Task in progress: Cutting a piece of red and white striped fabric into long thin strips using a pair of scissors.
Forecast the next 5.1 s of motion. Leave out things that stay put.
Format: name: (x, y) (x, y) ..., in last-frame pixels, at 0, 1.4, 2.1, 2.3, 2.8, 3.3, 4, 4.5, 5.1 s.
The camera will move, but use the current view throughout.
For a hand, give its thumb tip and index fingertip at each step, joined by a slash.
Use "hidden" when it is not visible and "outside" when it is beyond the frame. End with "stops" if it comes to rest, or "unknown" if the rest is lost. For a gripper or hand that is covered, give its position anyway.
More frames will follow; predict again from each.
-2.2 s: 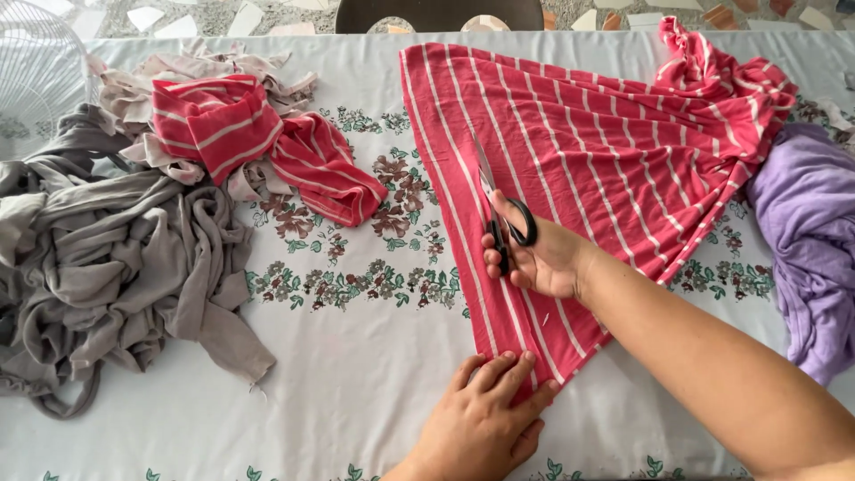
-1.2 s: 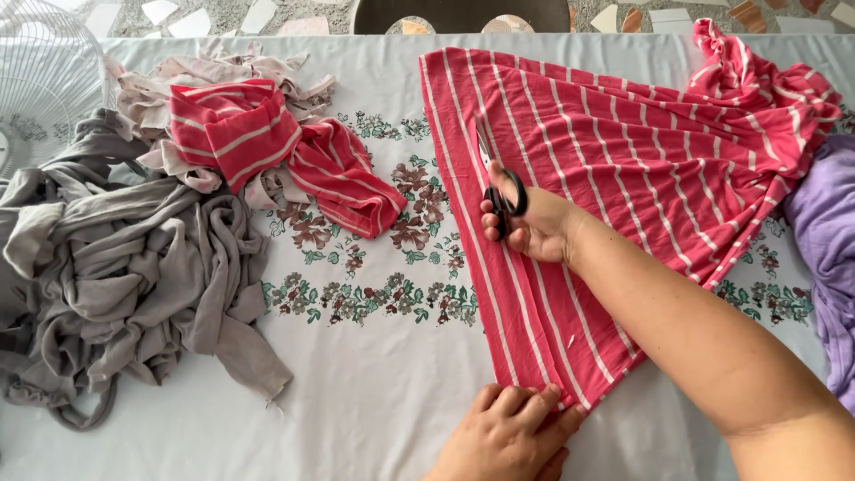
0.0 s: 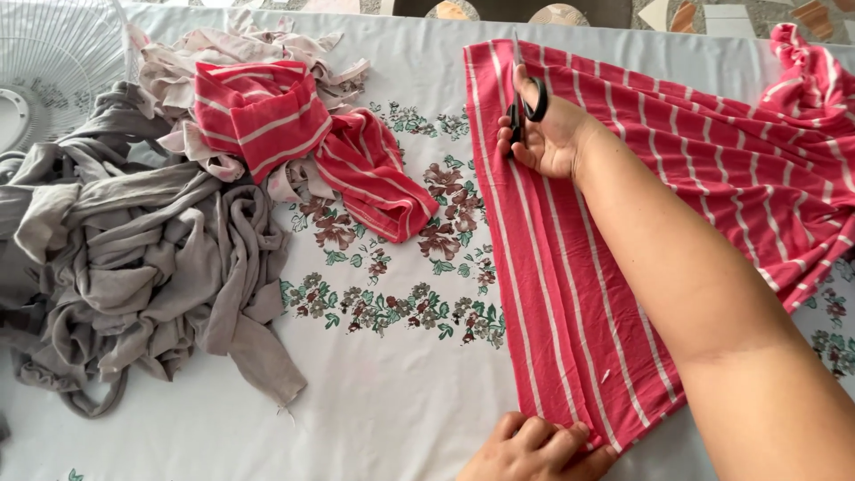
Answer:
black-handled scissors: (521, 88) (801, 376) (684, 417) (727, 399) (820, 358) (785, 211) (737, 233) (797, 209) (821, 322)
red and white striped shirt: (661, 200) (702, 230) (678, 197) (692, 206) (696, 207) (665, 202) (614, 185) (623, 198) (666, 238)
red and white striped fabric strip: (521, 240) (285, 250) (303, 247) stops
left hand: (585, 455)/(613, 442) (416, 337)/(381, 309) (545, 296)/(544, 226) (578, 355)/(584, 309) (591, 407)/(592, 335) (615, 352)/(640, 344) (548, 154)/(522, 114) (563, 362)/(572, 298) (577, 470)/(576, 458)
right hand: (525, 65)/(507, 121) (765, 424)/(741, 409) (678, 467)/(668, 443) (730, 448)/(728, 434) (848, 415)/outside (776, 267)/(801, 257) (753, 274)/(778, 266) (804, 253)/(825, 243) outside

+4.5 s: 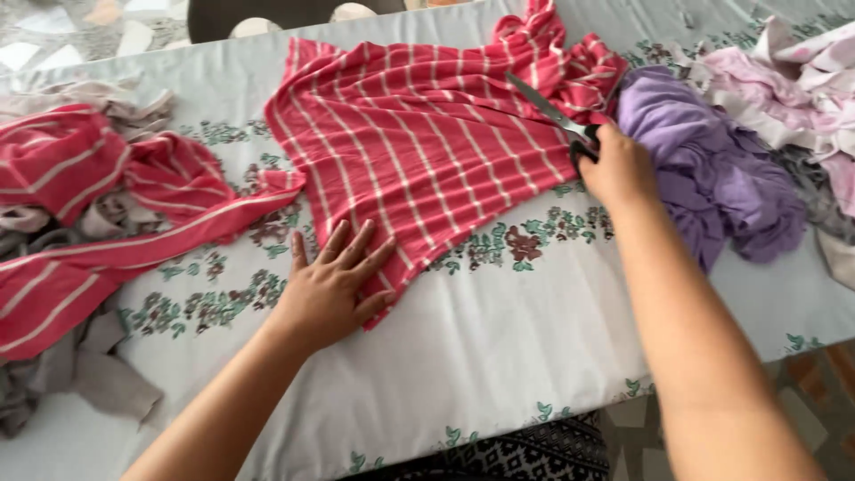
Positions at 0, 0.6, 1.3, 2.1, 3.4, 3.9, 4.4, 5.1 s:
black-handled scissors: (566, 124) (594, 206) (500, 104) (351, 82) (479, 391) (476, 395) (475, 382) (477, 389)
red and white striped shirt: (434, 147) (464, 169) (457, 179) (460, 155) (449, 158) stops
left hand: (396, 295)/(396, 239) (418, 380)/(415, 370) (410, 302)/(403, 259) (402, 300)/(401, 262) (409, 346)/(406, 341) (388, 368)/(389, 350) (394, 370)/(401, 349) (394, 370)/(399, 349)
right hand: (581, 158)/(593, 146) (625, 230)/(633, 217) (522, 106)/(551, 120) (366, 94)/(398, 107) (505, 400)/(478, 444) (486, 404)/(478, 446) (486, 389)/(474, 433) (486, 396)/(487, 441)

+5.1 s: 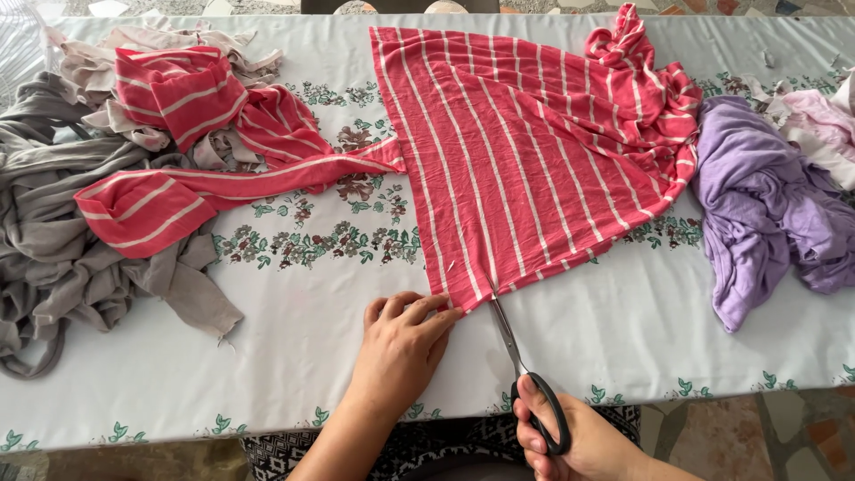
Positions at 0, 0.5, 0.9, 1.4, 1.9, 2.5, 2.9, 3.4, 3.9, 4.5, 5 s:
black-handled scissors: (520, 367) (512, 341) (508, 321) (502, 301) (508, 284) (497, 240) (488, 226) (477, 211) (465, 178) (457, 158) (446, 130)
left hand: (450, 331)/(457, 312) (448, 334)/(459, 313) (448, 335)/(460, 313) (452, 331)/(457, 295) (492, 336)/(490, 281) (497, 340)/(491, 310) (496, 341)/(497, 304) (495, 344)/(499, 307) (496, 342)/(503, 306) (496, 350)/(506, 313) (511, 361)/(508, 303)
right hand: (530, 374)/(522, 418) (524, 343)/(509, 388) (522, 319)/(496, 371) (520, 297)/(501, 346) (523, 270)/(500, 331) (512, 224)/(491, 281) (498, 220)/(488, 266) (483, 202)/(474, 242) (471, 170)/(467, 209) (457, 152)/(456, 188) (450, 117)/(440, 162)

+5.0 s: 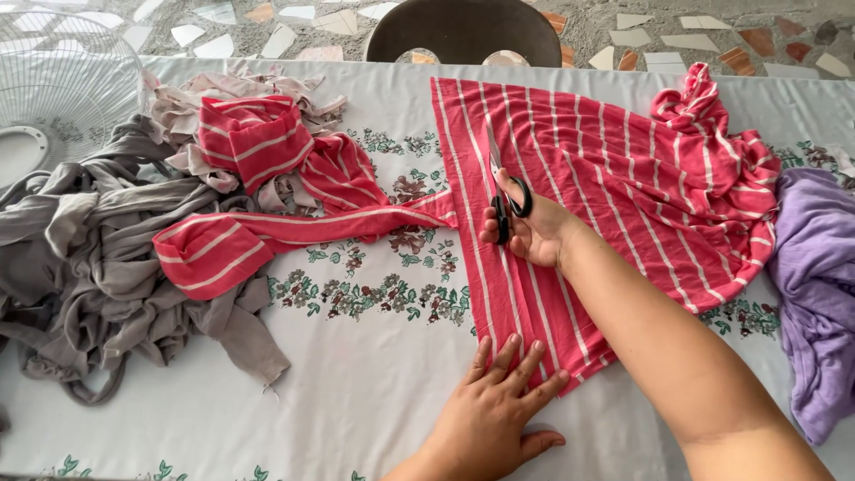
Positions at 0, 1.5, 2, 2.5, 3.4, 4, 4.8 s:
black-handled scissors: (501, 180) (481, 124) (482, 108) (494, 98) (763, 262) (811, 255) outside
red and white striped shirt: (608, 203) (604, 195) (610, 195) (607, 197) (619, 211) (579, 232) (688, 44)
red and white striped fabric strip: (477, 227) (458, 199) (463, 203) (342, 159) stops
left hand: (563, 439)/(561, 372) (552, 399)/(565, 375) (533, 385)/(544, 365) (550, 398)/(560, 362) (495, 300)/(502, 265) (495, 452)/(492, 384) outside
right hand: (506, 169)/(493, 212) (482, 106)/(481, 146) (482, 91)/(483, 128) (497, 95)/(487, 130) (721, 300)/(751, 291) (763, 275)/(776, 259) unknown

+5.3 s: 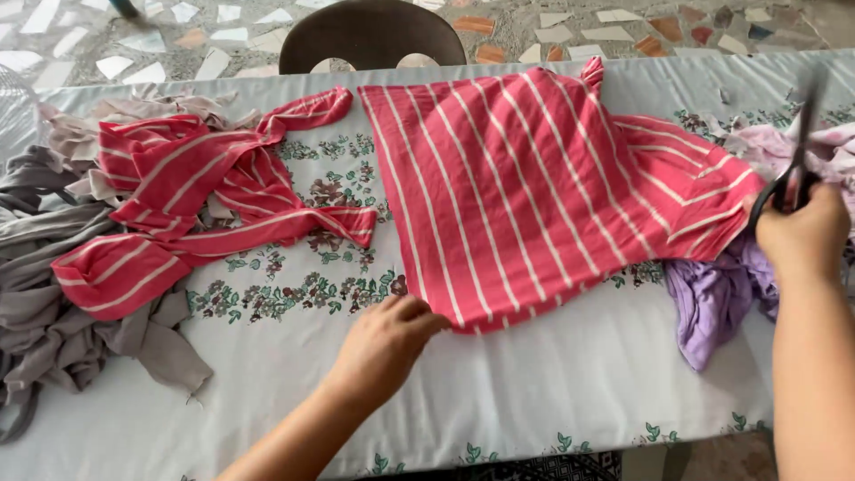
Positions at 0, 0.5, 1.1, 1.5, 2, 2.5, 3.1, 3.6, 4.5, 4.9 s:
black-handled scissors: (798, 160) (695, 305) (598, 131) (658, 236) (531, 372) (499, 346) (498, 345) (503, 354) (501, 304) (491, 295)
red and white striped shirt: (541, 194) (539, 211) (541, 174) (538, 166) (539, 170) stops
left hand: (431, 332)/(446, 320) (439, 306)/(445, 292) (454, 249)/(440, 182) (459, 338)/(468, 272) (445, 287)/(444, 283) (425, 301)/(423, 295) (424, 306)/(420, 296) (460, 326)/(466, 291) (462, 326)/(472, 277) (476, 344)/(479, 295)
right hand: (757, 199)/(782, 206) (700, 333)/(733, 339) (609, 163)/(634, 163) (676, 265)/(703, 270) (557, 374)/(523, 425) (507, 350)/(492, 392) (507, 348)/(499, 391) (508, 356)/(508, 401) (513, 297)/(507, 346) (501, 290)/(493, 341)

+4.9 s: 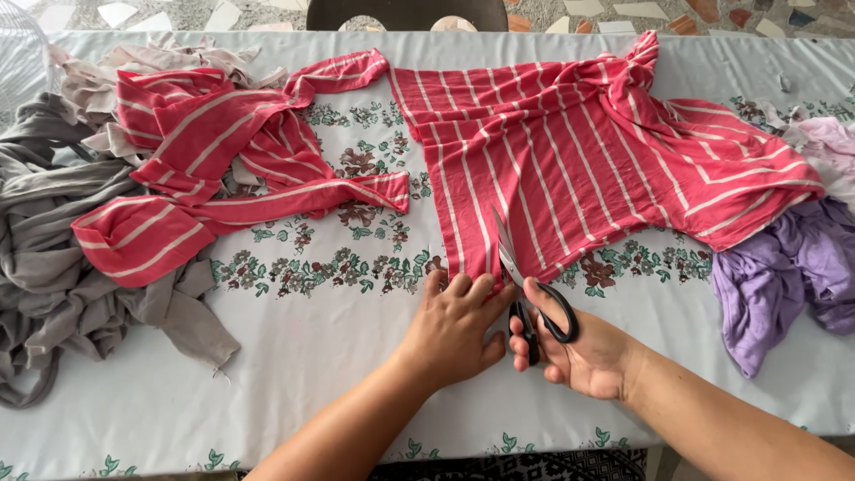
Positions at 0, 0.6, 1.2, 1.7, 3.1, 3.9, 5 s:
black-handled scissors: (521, 283) (526, 274) (520, 252) (515, 256) (527, 219) (506, 263) (490, 214)
red and white striped shirt: (584, 158) (588, 159) (585, 161) (589, 161) (590, 159) (593, 180) (591, 183)
left hand: (501, 333)/(507, 283) (499, 348)/(502, 317) (500, 351)/(508, 320) (501, 350)/(512, 322) (567, 343)/(555, 274) (596, 427)/(570, 355) (594, 421)/(590, 341)
right hand: (533, 279)/(519, 330) (539, 260)/(519, 320) (533, 240)/(520, 294) (527, 251)/(524, 293) (533, 204)/(540, 257) (518, 256)/(504, 309) (497, 202)/(494, 247)

